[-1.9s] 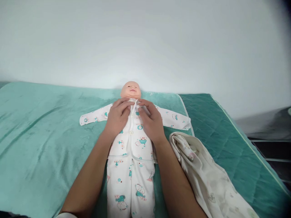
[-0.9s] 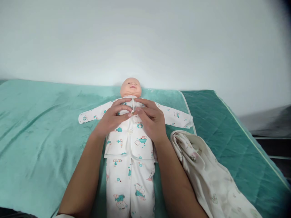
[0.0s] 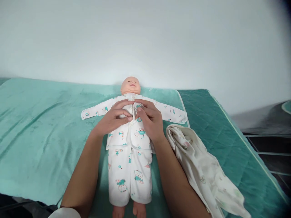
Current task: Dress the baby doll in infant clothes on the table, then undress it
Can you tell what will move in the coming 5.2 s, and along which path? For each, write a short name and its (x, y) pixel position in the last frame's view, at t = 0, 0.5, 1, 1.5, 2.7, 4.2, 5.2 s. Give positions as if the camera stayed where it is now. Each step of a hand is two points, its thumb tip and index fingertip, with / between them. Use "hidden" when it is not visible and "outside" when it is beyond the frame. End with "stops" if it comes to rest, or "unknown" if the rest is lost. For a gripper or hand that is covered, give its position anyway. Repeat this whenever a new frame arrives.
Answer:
white baby shirt with teal print: (130, 124) (130, 123) (130, 123) (130, 123) (129, 123) (154, 118) (154, 127)
left hand: (133, 119)/(132, 122) (132, 125)/(129, 127) (130, 126)/(129, 129) (131, 125)/(130, 126) (130, 127)/(128, 128) (88, 104)/(87, 106) (103, 103)/(110, 99)
right hand: (139, 108)/(136, 118) (135, 125)/(133, 126) (134, 126)/(133, 128) (133, 126)/(133, 127) (133, 126)/(132, 127) (162, 113)/(164, 112) (149, 106)/(140, 97)

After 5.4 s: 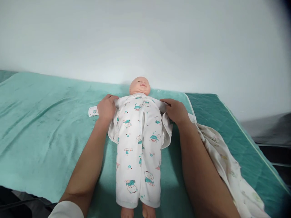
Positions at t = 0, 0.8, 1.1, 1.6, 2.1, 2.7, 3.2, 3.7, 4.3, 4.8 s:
baby doll: (139, 122) (139, 122) (139, 122) (139, 124) (145, 122) (143, 123) (140, 122) (142, 119) (138, 114) (136, 116)
white baby shirt with teal print: (166, 126) (166, 130) (113, 126) (114, 128) (119, 124) (118, 125) (115, 126) (166, 120) (166, 126) (165, 123)
left hand: (111, 102)/(119, 99) (116, 109)/(122, 99) (115, 107)/(118, 96) (113, 101)/(115, 97) (108, 105)/(117, 100) (112, 107)/(115, 100) (113, 105)/(113, 101) (120, 104)/(126, 95) (161, 111)/(164, 107) (155, 108)/(160, 105)
right hand: (167, 107)/(159, 100) (161, 110)/(156, 102) (149, 104)/(139, 96) (120, 107)/(119, 108) (128, 101)/(126, 99) (126, 101)/(124, 99) (150, 99)/(145, 95) (173, 109)/(169, 100) (169, 107)/(168, 103) (177, 107)/(173, 103)

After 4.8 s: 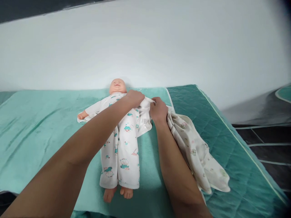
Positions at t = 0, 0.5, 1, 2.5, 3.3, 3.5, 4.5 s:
baby doll: (119, 116) (119, 115) (112, 118) (115, 117) stops
white baby pants with teal print: (120, 144) (120, 144) (120, 144) (117, 144) (116, 147) (116, 147) (118, 155)
left hand: (136, 107)/(141, 103) (144, 104)/(146, 102) (129, 98)/(136, 95) (112, 106)/(112, 107) (113, 108)/(113, 111) (112, 108)/(111, 110) (107, 131)/(104, 129)
right hand: (154, 103)/(151, 100) (153, 102)/(150, 105) (157, 101)/(155, 103) (119, 112)/(120, 103) (114, 115)/(119, 114) (124, 115)/(131, 122) (124, 138)/(137, 141)

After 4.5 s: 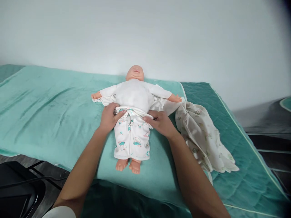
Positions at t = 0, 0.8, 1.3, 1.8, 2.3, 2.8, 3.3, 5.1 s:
white baby pants with teal print: (132, 133) (133, 125) (133, 132) (132, 136) (133, 147) outside (70, 133) (74, 128)
left hand: (124, 111)/(119, 108) (125, 101)/(122, 105) (128, 119)/(122, 118) (126, 129)/(119, 134) (122, 156)/(120, 153) (73, 158)/(63, 158) (35, 156)/(31, 152) (125, 107)/(124, 105)
right hand: (143, 116)/(154, 121) (145, 111)/(146, 111) (142, 125)/(148, 129) (131, 153)/(139, 130) (139, 158)/(145, 146) (70, 209)/(98, 196) (76, 112)/(83, 109) (141, 79)/(152, 73)

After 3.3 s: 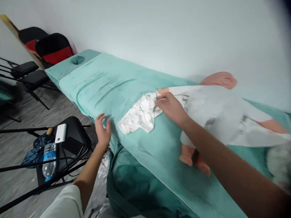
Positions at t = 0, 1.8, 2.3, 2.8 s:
baby doll: (218, 115) (212, 106) (174, 78) (136, 75)
left hand: (108, 120)/(106, 116) (207, 112)/(199, 108) (170, 82)/(170, 84) (130, 77)/(126, 77)
right hand: (155, 99)/(159, 98) (234, 86)/(251, 83) unknown

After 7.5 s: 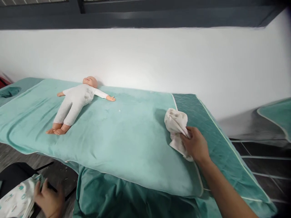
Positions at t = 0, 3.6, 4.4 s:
cream floral baby pants: (178, 128) (249, 111) (200, 127)
cream baby shirt: (180, 144) (131, 129) (131, 129)
left hand: (68, 177)/(58, 171) (114, 115)/(119, 112) (112, 116)/(119, 113)
right hand: (180, 133)/(182, 129) (270, 104)/(268, 93) (203, 129)/(206, 124)

